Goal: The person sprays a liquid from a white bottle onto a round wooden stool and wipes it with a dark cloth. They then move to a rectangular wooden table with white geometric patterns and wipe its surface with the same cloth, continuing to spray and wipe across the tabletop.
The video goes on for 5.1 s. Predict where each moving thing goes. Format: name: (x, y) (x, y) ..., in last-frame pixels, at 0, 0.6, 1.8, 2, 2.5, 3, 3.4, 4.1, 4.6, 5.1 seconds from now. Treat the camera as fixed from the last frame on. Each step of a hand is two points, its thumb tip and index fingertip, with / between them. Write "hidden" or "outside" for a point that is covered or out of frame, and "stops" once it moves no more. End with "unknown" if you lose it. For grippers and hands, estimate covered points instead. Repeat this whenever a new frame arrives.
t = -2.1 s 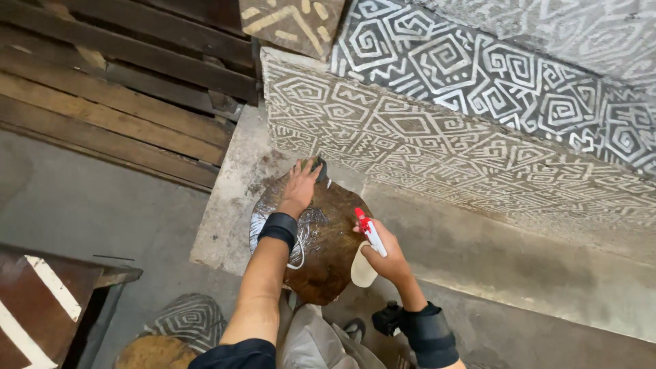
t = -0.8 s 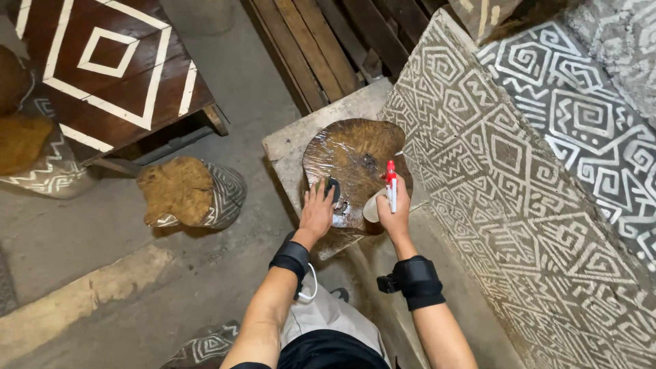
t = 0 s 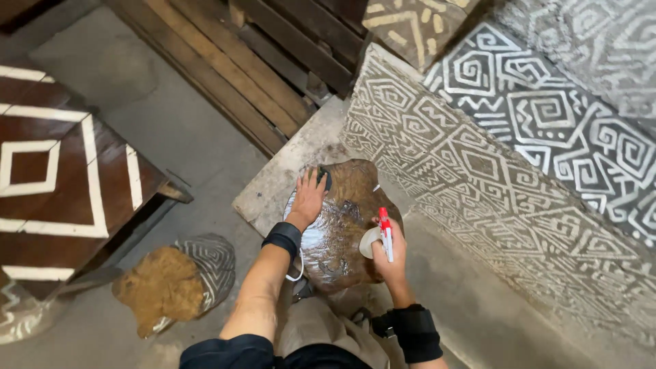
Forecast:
white spray bottle with red nozzle: (380, 237) (379, 234) (382, 264) (383, 267) (377, 258) (377, 240) (377, 235) (380, 238) (388, 250) (407, 262)
dark cloth: (323, 178) (371, 164) (336, 265) (337, 273) (316, 230) (338, 186) (374, 172) (366, 215) (351, 257) (363, 253)
left hand: (326, 193)/(325, 175) (369, 180)/(377, 164) (340, 280)/(335, 259) (344, 287)/(338, 268) (322, 241)/(317, 223) (337, 199)/(344, 181) (371, 184)/(379, 170) (362, 229)/(375, 215) (348, 275)/(356, 254) (363, 267)/(367, 248)
right hand: (380, 244)/(380, 220) (377, 239)/(382, 216) (379, 261)/(376, 241) (381, 266)/(376, 248) (378, 260)/(372, 240) (378, 246)/(379, 220) (376, 240)/(381, 217) (377, 240)/(383, 218) (386, 251)/(386, 227) (404, 266)/(407, 242)

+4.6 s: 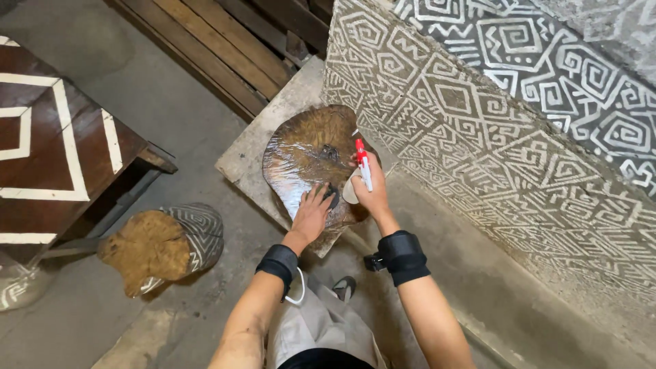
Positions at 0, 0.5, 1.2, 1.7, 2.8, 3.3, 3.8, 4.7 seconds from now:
white spray bottle with red nozzle: (360, 175) (379, 187) (375, 183) (375, 184) (419, 191) (413, 207) (385, 217) (333, 197)
dark cloth: (328, 196) (341, 192) (372, 151) (354, 182) (379, 176) (384, 173) (351, 215) (292, 195)
left hand: (326, 213)/(333, 192) (341, 206)/(344, 187) (371, 162)/(376, 147) (349, 198)/(364, 181) (378, 190)/(384, 171) (379, 188)/(388, 172) (342, 234)/(357, 219) (290, 208)/(296, 185)
right hand: (358, 177)/(357, 152) (377, 191)/(379, 168) (371, 188)/(379, 168) (371, 186)/(380, 165) (418, 189)/(429, 168) (412, 208)/(425, 187) (385, 217)/(392, 192) (334, 192)/(338, 169)

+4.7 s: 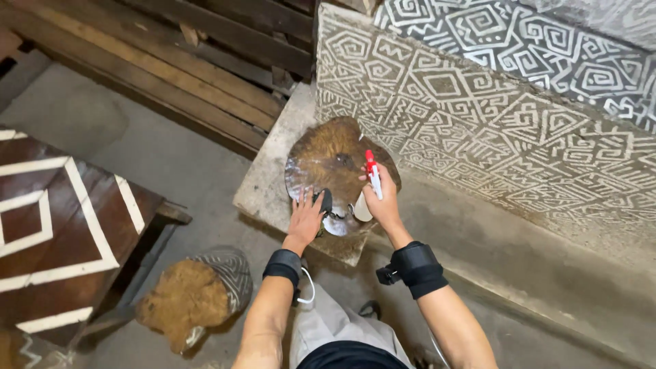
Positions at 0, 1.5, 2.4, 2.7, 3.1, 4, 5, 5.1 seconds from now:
white spray bottle with red nozzle: (369, 188) (347, 152) (347, 158) (345, 152) (341, 149) (345, 149) (363, 182) (362, 181)
dark cloth: (323, 201) (315, 155) (314, 160) (318, 135) (348, 124) (319, 143) (335, 197) (330, 191)
left hand: (325, 213)/(325, 191) (313, 169)/(317, 148) (315, 176)/(313, 156) (312, 151)/(317, 132) (336, 135)/(350, 121) (307, 158)/(320, 140) (339, 214)/(334, 192) (333, 206)/(331, 186)
right hand: (368, 183)/(368, 162) (343, 152)/(348, 136) (343, 160)/(342, 140) (343, 156)/(341, 136) (342, 155)/(341, 132) (342, 150)/(344, 131) (361, 183)/(354, 167) (360, 182)/(353, 165)

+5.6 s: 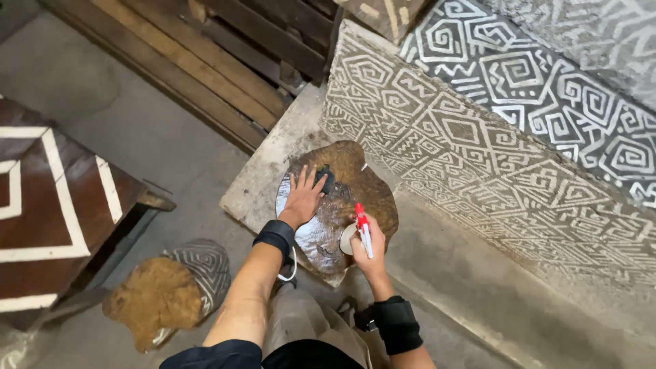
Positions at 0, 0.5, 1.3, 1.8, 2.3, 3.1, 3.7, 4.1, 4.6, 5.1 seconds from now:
white spray bottle with red nozzle: (358, 234) (363, 219) (368, 232) (394, 326) (402, 317) (398, 296) (410, 317) (417, 294) (411, 289) (400, 279)
dark cloth: (324, 179) (356, 152) (321, 203) (333, 243) (361, 218) (342, 247) (332, 254) (364, 242) (387, 226) (395, 193)
left hand: (321, 194)/(325, 173) (348, 163)/(359, 148) (314, 221)/(320, 201) (328, 260)/(332, 238) (358, 233)/(361, 214) (328, 260)/(341, 244) (321, 267)/(333, 251) (359, 256)/(372, 248) (384, 240)/(400, 233) (383, 202)/(400, 197)
right hand: (357, 234)/(357, 213) (361, 221)/(368, 201) (368, 231)/(371, 212) (389, 318)/(386, 302) (400, 310)/(398, 288) (399, 290)/(396, 270) (408, 310)/(403, 288) (415, 289)/(415, 266) (411, 282)/(415, 261) (400, 273)/(402, 254)

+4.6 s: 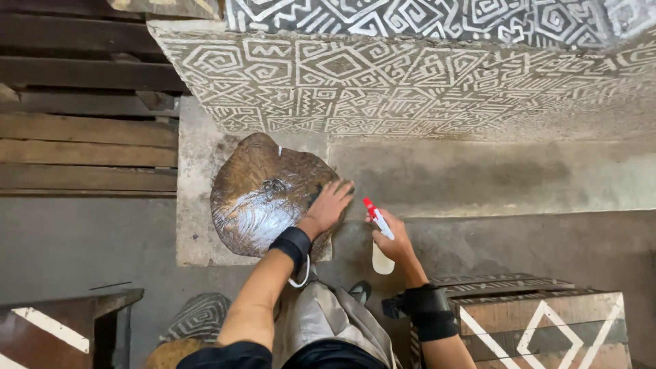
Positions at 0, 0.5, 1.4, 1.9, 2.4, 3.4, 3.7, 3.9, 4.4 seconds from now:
white spray bottle with red nozzle: (381, 237) (368, 234) (368, 229) (366, 205) (369, 184) (343, 203) (322, 213) (317, 214) (310, 187)
dark cloth: (333, 192) (321, 159) (307, 162) (275, 156) (321, 167) (242, 144) (236, 176) (257, 202) (268, 178)
left hand: (338, 206)/(347, 191) (316, 174)/(329, 160) (305, 178)/(313, 161) (265, 173)/(275, 150) (324, 189)/(329, 168) (243, 158)/(240, 142) (231, 196)/(237, 174) (254, 225)/(261, 200) (261, 193)/(275, 174)
right hand: (378, 231)/(371, 211) (365, 229)/(358, 211) (362, 227)/(354, 208) (359, 203)/(345, 192) (362, 181)/(348, 172) (336, 202)/(322, 189) (313, 212)/(302, 199) (312, 214)/(298, 198) (310, 188)/(306, 167)

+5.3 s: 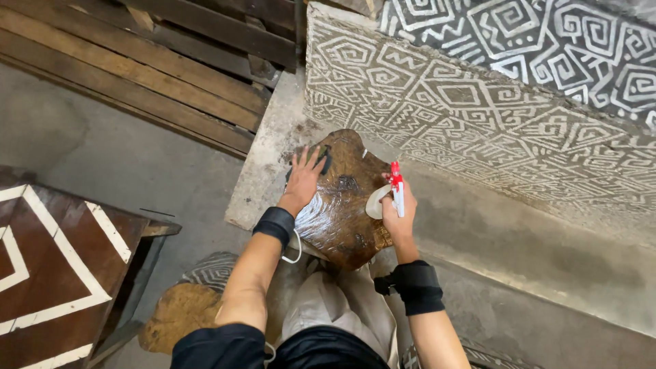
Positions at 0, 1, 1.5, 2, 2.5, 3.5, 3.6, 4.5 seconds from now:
white spray bottle with red nozzle: (390, 195) (389, 195) (390, 200) (393, 204) (406, 219) (389, 209) stops
dark cloth: (321, 160) (338, 183) (340, 196) (364, 245) (340, 236) (337, 164) (347, 162) (326, 149)
left hand: (311, 176)/(323, 157) (326, 199)/(340, 181) (321, 209)/(345, 201) (358, 265)/(369, 247) (333, 259)/(343, 233) (329, 180)/(341, 160) (337, 179)/(351, 161) (320, 165)/(325, 145)
right hand: (389, 196)/(388, 175) (387, 194)/(387, 175) (388, 201)/(387, 178) (389, 206)/(383, 187) (404, 223)/(392, 203) (390, 213)/(388, 187) stops

